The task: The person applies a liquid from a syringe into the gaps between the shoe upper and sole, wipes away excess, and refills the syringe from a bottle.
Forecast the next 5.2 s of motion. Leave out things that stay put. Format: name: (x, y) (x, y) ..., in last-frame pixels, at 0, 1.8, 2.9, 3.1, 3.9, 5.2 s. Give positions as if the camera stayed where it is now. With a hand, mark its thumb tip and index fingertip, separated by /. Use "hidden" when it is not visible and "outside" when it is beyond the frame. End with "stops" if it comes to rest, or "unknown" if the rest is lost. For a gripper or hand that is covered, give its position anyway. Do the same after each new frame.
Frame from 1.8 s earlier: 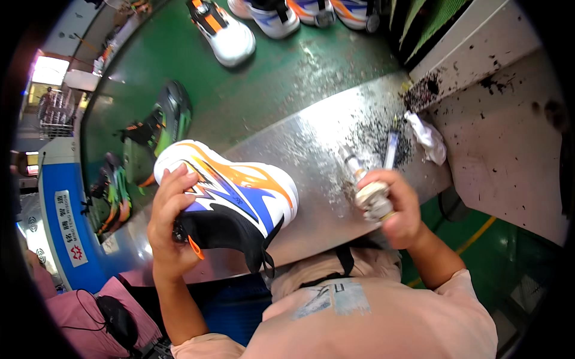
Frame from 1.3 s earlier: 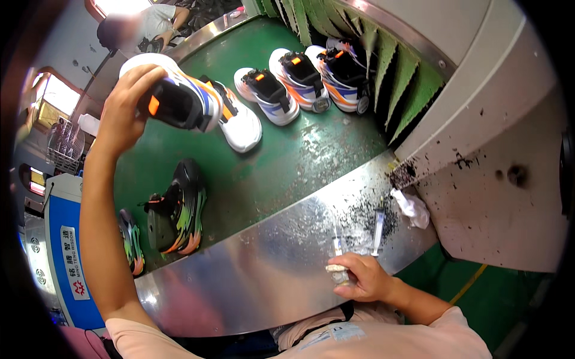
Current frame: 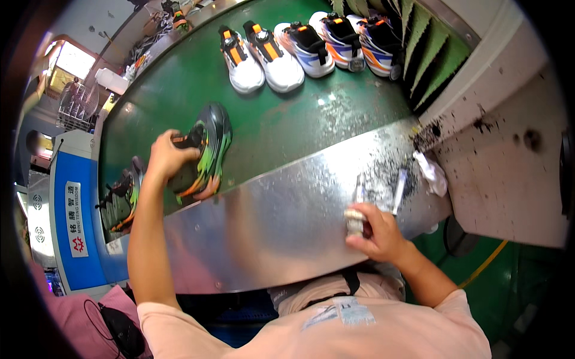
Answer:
black sneaker with green and orange accents: (202, 153) (290, 222) (300, 233) (297, 233) (288, 254) (272, 237)
syringe with tape-wrapped plunger: (358, 208) (414, 176) (276, 202) (276, 204) (308, 238) (218, 202)
left hand: (197, 153)/(181, 133) (294, 274)/(300, 258) (309, 294)/(318, 283) (307, 295)/(316, 284) (287, 307)/(295, 305) (253, 283)/(258, 278)
right hand: (347, 239)/(351, 206) (414, 203)/(410, 171) (323, 94)/(260, 193) (332, 98)/(259, 197) (405, 187)/(310, 233) (168, 204)/(248, 196)

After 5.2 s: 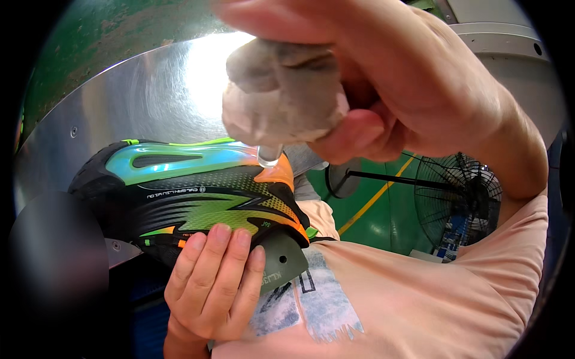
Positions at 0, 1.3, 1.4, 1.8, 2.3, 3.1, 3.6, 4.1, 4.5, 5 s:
black sneaker with green and orange accents: (193, 197) (213, 202) (218, 202) (212, 203) (232, 196) (225, 207) (196, 193) (154, 208) (99, 201) (139, 200)
syringe with tape-wrapped plunger: (280, 112) (367, 207) (388, 225) (485, 242) (389, 247) (421, 165) (456, 154) (448, 161) (312, 148) (320, 146)
left hand: (246, 263)/(251, 253) (286, 259)/(294, 252) (298, 261)/(300, 254) (309, 256)/(314, 251) (305, 255)/(303, 242) (254, 288)/(234, 248) (158, 245)/(117, 97) (96, 166)/(66, 119) unknown
right hand: (199, 94)/(255, 119) (147, 156)/(259, 115) (171, 160)/(268, 119) (328, 234)/(299, 142) (473, 327)/(368, 225) (452, 159)/(341, 178) (427, 202)/(335, 188) (416, 236)/(343, 178) (263, 197)/(254, 154) (318, 138)/(320, 114)

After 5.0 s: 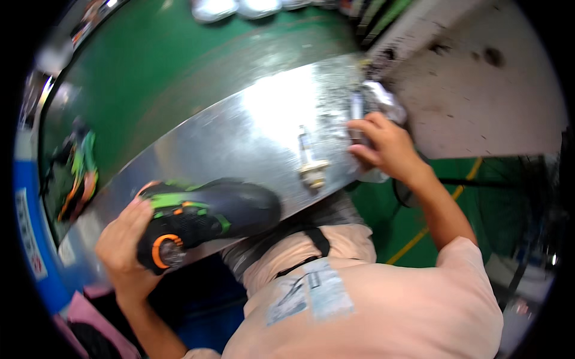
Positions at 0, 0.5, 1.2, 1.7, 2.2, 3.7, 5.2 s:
black sneaker with green and orange accents: (205, 217) (204, 249) (231, 245) (240, 248) (231, 268) (245, 222) (272, 216)
clear syringe with yellow needle: (357, 115) (406, 123) (165, 228) (166, 246) (220, 262) (330, 157) (330, 210)
left hand: (169, 234)/(153, 202) (200, 279)/(197, 271) (239, 288)/(238, 278) (246, 296)/(246, 283) (234, 312)/(228, 304) (200, 297)/(151, 274) (254, 278)/(213, 275)
right hand: (362, 149)/(358, 126) (420, 134)/(411, 123) (166, 132)/(180, 206) (157, 203)/(209, 230) (279, 231)/(291, 253) (387, 167)/(344, 190) (343, 258)/(324, 243)

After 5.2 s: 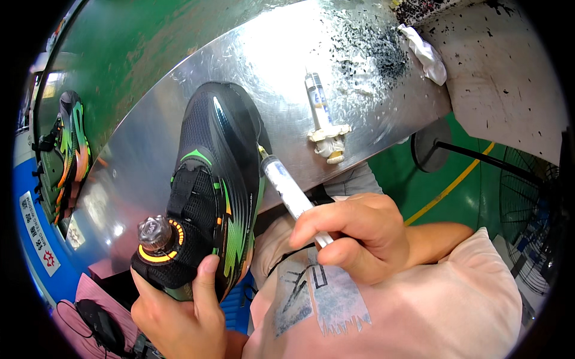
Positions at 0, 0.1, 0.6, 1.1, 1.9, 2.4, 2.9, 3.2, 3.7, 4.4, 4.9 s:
black sneaker with green and orange accents: (211, 188) (210, 191) (211, 192) (147, 35) outside stops
black sneaker with green and orange accents: (66, 153) (66, 153) (66, 153) (66, 153) (86, 152) (122, 192) (121, 176) (124, 173) (131, 191) (109, 218) (109, 218)
clear syringe with yellow needle: (293, 197) (292, 203) (291, 222) (382, 89) (359, 102) (375, 86) (380, 75) (391, 70) (393, 73) (367, 106) (362, 111)
crumpled white cloth: (425, 56) (425, 56) (425, 56) (425, 56) (425, 56) (425, 56) (425, 56) (425, 56) (425, 56) (382, 52) (414, 62)
left hand: (210, 258)/(164, 247) (208, 254)/(165, 243) (202, 255)/(166, 245) (123, 43)/(115, 60) (84, 153)/(74, 166) (109, 217)/(77, 202) (101, 209)/(74, 171) (119, 204)/(92, 188) (123, 214)/(96, 203) (330, 63)/(341, 43) (91, 188)/(63, 173)
right hand: (318, 262)/(297, 233) (315, 272)/(296, 243) (311, 298)/(294, 262) (372, 130)/(367, 112) (358, 127)/(354, 116) (407, 79)/(384, 78) (414, 66)/(390, 65) (412, 72)/(396, 72) (394, 90)/(384, 88) (370, 132)/(374, 101) (365, 134)/(357, 106)

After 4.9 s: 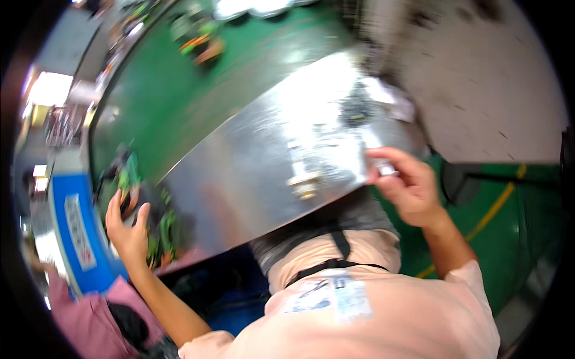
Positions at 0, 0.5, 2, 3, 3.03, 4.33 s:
black sneaker with green and orange accents: (159, 229) (179, 239) (239, 257) (209, 260) (208, 260) (248, 230)
clear syringe with yellow needle: (377, 157) (450, 107) (222, 236) (279, 237) (283, 235) (299, 191)
left hand: (143, 208)/(119, 191) (195, 260)/(182, 244) (269, 298)/(267, 287) (227, 296)/(222, 288) (225, 296)/(219, 288) (238, 297)/(199, 271)
right hand: (381, 180)/(373, 153) (475, 98)/(454, 93) (165, 224)/(232, 235) (239, 285)/(306, 260) (248, 279)/(311, 257) (340, 204)/(320, 205)

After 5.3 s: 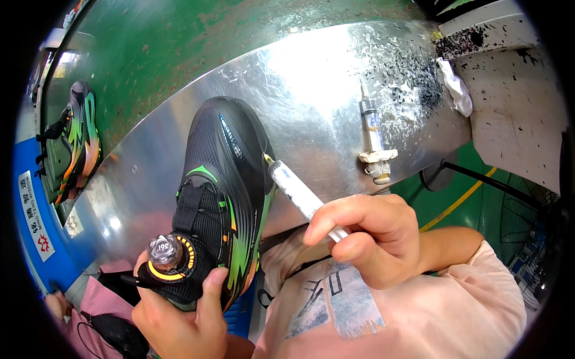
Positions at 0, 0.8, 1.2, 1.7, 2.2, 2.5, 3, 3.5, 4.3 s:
black sneaker with green and orange accents: (220, 197) (124, 230) (140, 285) stops
clear syringe with yellow needle: (303, 197) (450, 115) (406, 160) (307, 95) (294, 88) (365, 167) (377, 123) (397, 127) (386, 182)
crumpled white cloth: (456, 88) (456, 88) (427, 95) (368, 50) outside hidden hidden hidden (456, 91)
small dark bottle with blue cap: hidden hidden hidden (403, 123) (403, 123) (403, 123) (403, 123) (419, 134) (180, 205)
left hand: (231, 278)/(175, 274) (109, 264)/(91, 268) (372, 90)/(388, 77) (289, 57)/(299, 56) outside outside unknown
right hand: (332, 248)/(309, 226) (462, 158)/(446, 154) (405, 181)/(405, 154) (316, 118)/(300, 114) (298, 112)/(300, 107) (360, 159)/(358, 166) (371, 122)/(384, 121) (393, 129)/(400, 130) (340, 225)/(361, 140)

